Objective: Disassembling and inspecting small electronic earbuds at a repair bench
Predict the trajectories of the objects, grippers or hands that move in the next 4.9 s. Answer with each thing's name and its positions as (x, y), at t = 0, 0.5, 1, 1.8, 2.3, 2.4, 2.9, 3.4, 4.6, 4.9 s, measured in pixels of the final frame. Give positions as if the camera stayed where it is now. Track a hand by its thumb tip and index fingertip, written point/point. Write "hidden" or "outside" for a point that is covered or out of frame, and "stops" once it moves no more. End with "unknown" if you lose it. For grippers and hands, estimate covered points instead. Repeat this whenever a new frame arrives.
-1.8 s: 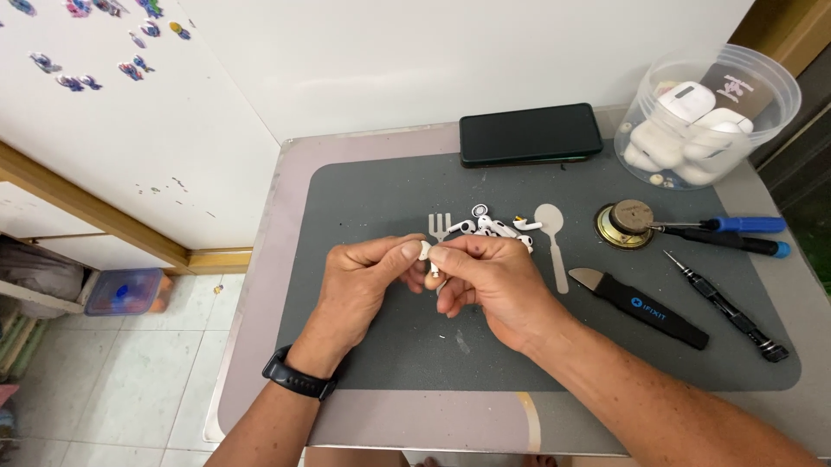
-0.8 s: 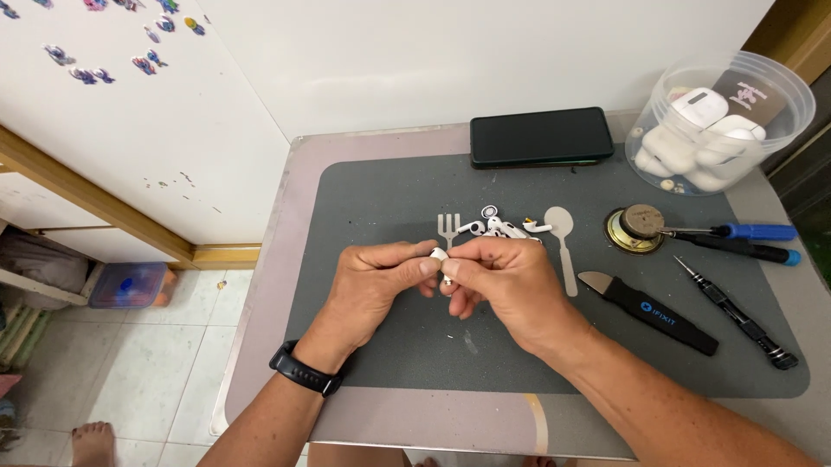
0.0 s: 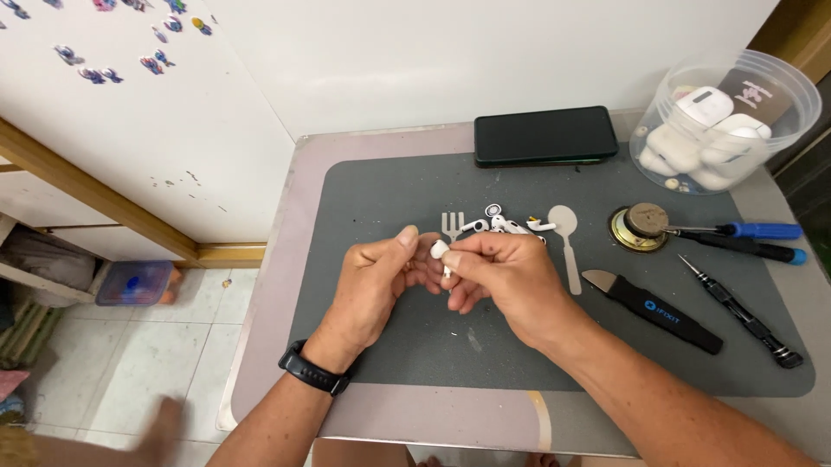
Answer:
white wireless earbud: (441, 254) (402, 235) (418, 250) (442, 272) (455, 248) (446, 236) (436, 225) stops
left hand: (420, 234)/(441, 239) (397, 224)/(412, 217) (421, 245)/(424, 237) (452, 277)/(450, 259) (451, 256)/(456, 231) (441, 247)/(446, 221) (427, 232)/(435, 207) (431, 233)/(438, 208) stops
right hand: (446, 258)/(440, 255) (499, 419)/(486, 438) unknown

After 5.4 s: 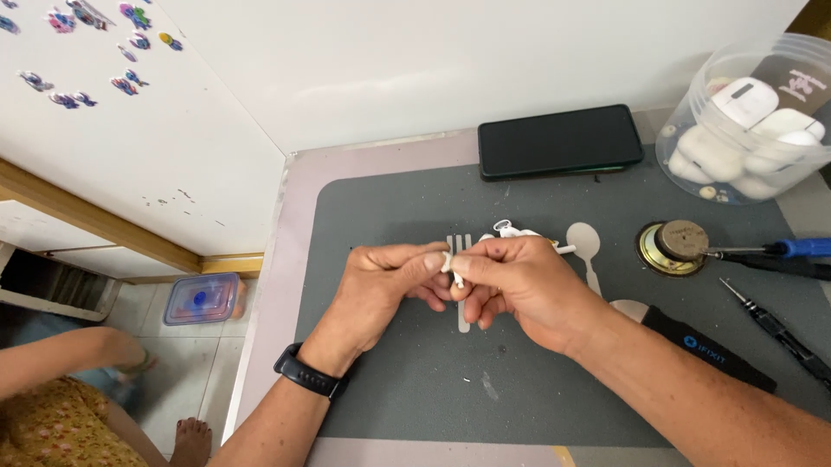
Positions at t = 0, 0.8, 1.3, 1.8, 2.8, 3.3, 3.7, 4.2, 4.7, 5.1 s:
left hand: (441, 260)/(449, 250) (444, 266)/(461, 261) (441, 259)/(452, 243) (438, 254)/(449, 238) (441, 262)/(447, 232) (445, 278)/(446, 241) (440, 275)/(448, 246) (440, 275)/(446, 247) (435, 263)/(443, 246) (443, 280)/(452, 251)
right hand: (456, 265)/(445, 274) (462, 269)/(461, 307) (451, 263)/(452, 302) (451, 262)/(447, 303) (455, 268)/(444, 275) (452, 279)/(442, 280) (451, 281)/(441, 306) (453, 272)/(444, 295) (454, 272)/(451, 288) (458, 277)/(455, 307)

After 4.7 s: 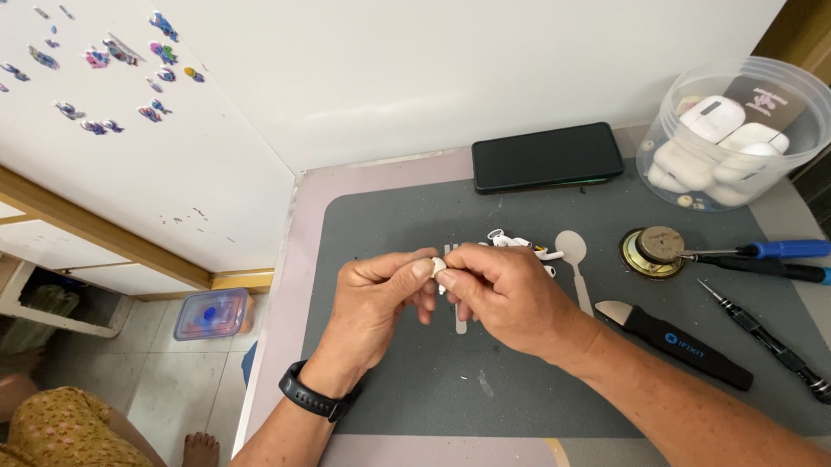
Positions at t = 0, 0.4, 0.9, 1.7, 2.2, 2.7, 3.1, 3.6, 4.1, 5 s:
left hand: (428, 266)/(437, 251) (434, 280)/(443, 254) (437, 284)/(448, 259) (435, 278)/(448, 254) (431, 271)/(444, 246) (440, 276)/(447, 259) (437, 268)/(444, 266) (435, 262)/(452, 262) (434, 256)/(446, 259) (442, 283)/(448, 253)
right hand: (445, 274)/(443, 288) (448, 277)/(446, 304) (450, 281)/(451, 313) (455, 269)/(443, 299) (454, 261)/(438, 291) (453, 271)/(449, 294) (451, 279)/(441, 277) (454, 278)/(440, 282) (455, 274)/(444, 269) (460, 271)/(448, 268)

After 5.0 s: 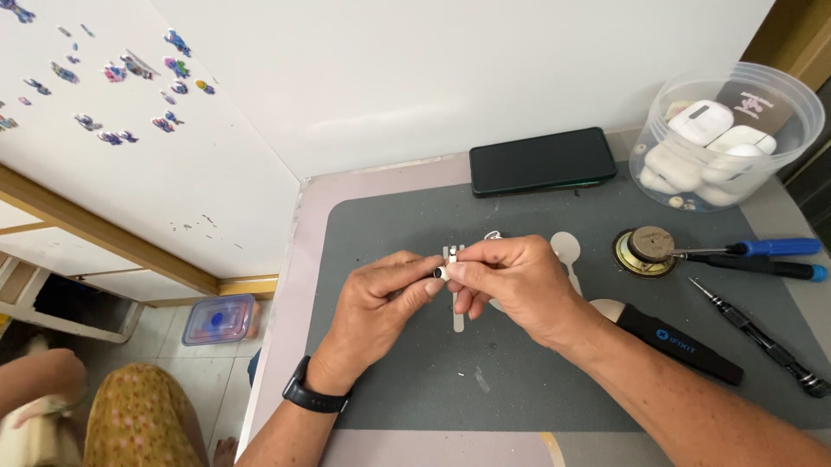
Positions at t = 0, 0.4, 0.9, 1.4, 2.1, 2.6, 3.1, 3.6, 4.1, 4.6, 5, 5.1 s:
left hand: (438, 282)/(442, 253) (448, 284)/(456, 256) (443, 278)/(449, 253) (442, 279)/(449, 255) (446, 278)/(452, 260) (446, 276)/(451, 257) (443, 264)/(456, 261) (443, 268)/(444, 250) (436, 284)/(444, 249) (453, 304)/(446, 257) (438, 294)/(436, 262) (435, 294)/(434, 261)
right hand: (455, 271)/(444, 268) (459, 266)/(450, 272) (458, 262)/(449, 268) (460, 262)/(448, 268) (458, 258)/(450, 264) (458, 256)/(450, 264) (463, 258)/(453, 266) (458, 257)/(448, 262) (460, 261)/(452, 268) (463, 270)/(463, 279) (466, 276)/(466, 285) (464, 278)/(463, 288)

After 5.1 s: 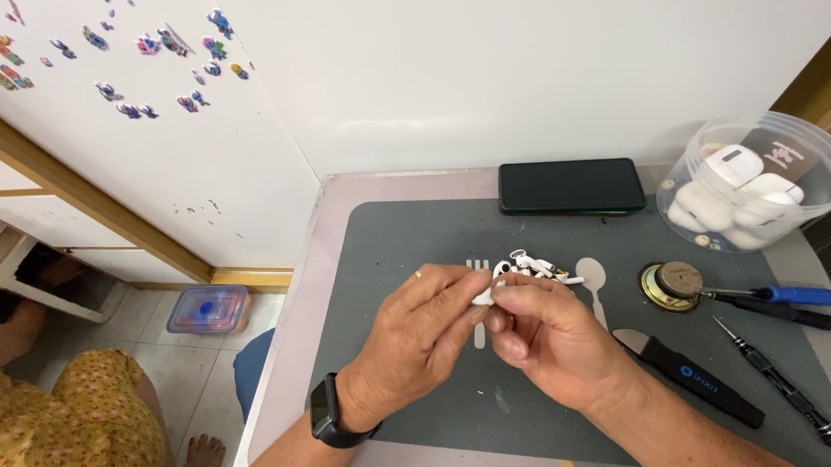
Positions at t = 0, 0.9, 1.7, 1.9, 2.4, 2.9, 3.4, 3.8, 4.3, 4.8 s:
white wireless earbud: (487, 294) (475, 299) (468, 289) (476, 293) (475, 296) (470, 287) (476, 288) (477, 296) (477, 299) (474, 304)
left hand: (476, 307)/(484, 274) (475, 308)/(479, 281) (467, 298)/(476, 275) (470, 306)/(479, 273) (475, 307)/(484, 281) (470, 293)/(479, 284) (470, 297)/(477, 271) (466, 296)/(475, 274) (467, 297)/(475, 277) (463, 299)/(473, 287)
right hand: (497, 293)/(496, 304) (489, 298)/(476, 302) (485, 308)/(464, 269) (484, 299)/(482, 289) (483, 299)/(498, 314) (484, 304)/(476, 288) (477, 298)/(474, 326) (484, 293)/(479, 336) (482, 300)/(484, 343) (476, 305)/(481, 343)

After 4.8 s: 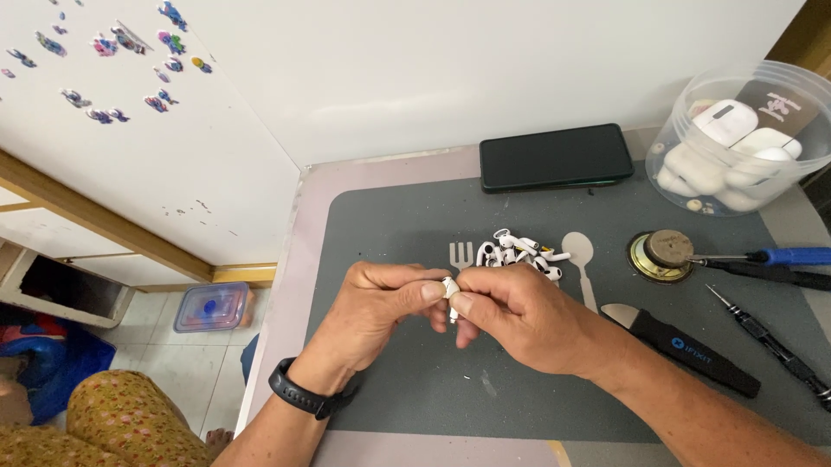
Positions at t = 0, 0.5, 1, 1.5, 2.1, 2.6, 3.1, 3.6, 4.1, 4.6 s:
white wireless earbud: (451, 293) (453, 290) (455, 288) (454, 287) (456, 280) (458, 275) (496, 219) (754, 93) hidden hidden
left hand: (441, 288)/(451, 275) (446, 287)/(453, 268) (444, 286)/(453, 268) (445, 282)/(453, 269) (440, 275)/(459, 263) (421, 257)/(450, 276) (429, 251)/(443, 249) (434, 261)/(448, 254) (435, 251)/(450, 246) (493, 239)/(492, 219)
right hand: (451, 295)/(459, 334) (458, 293)/(468, 334) (458, 290)/(460, 330) (458, 284)/(450, 324) (461, 275)/(448, 316) (462, 276)/(459, 313) (502, 226)/(506, 260) (770, 94)/(764, 118) (689, 444)/(676, 380) unknown

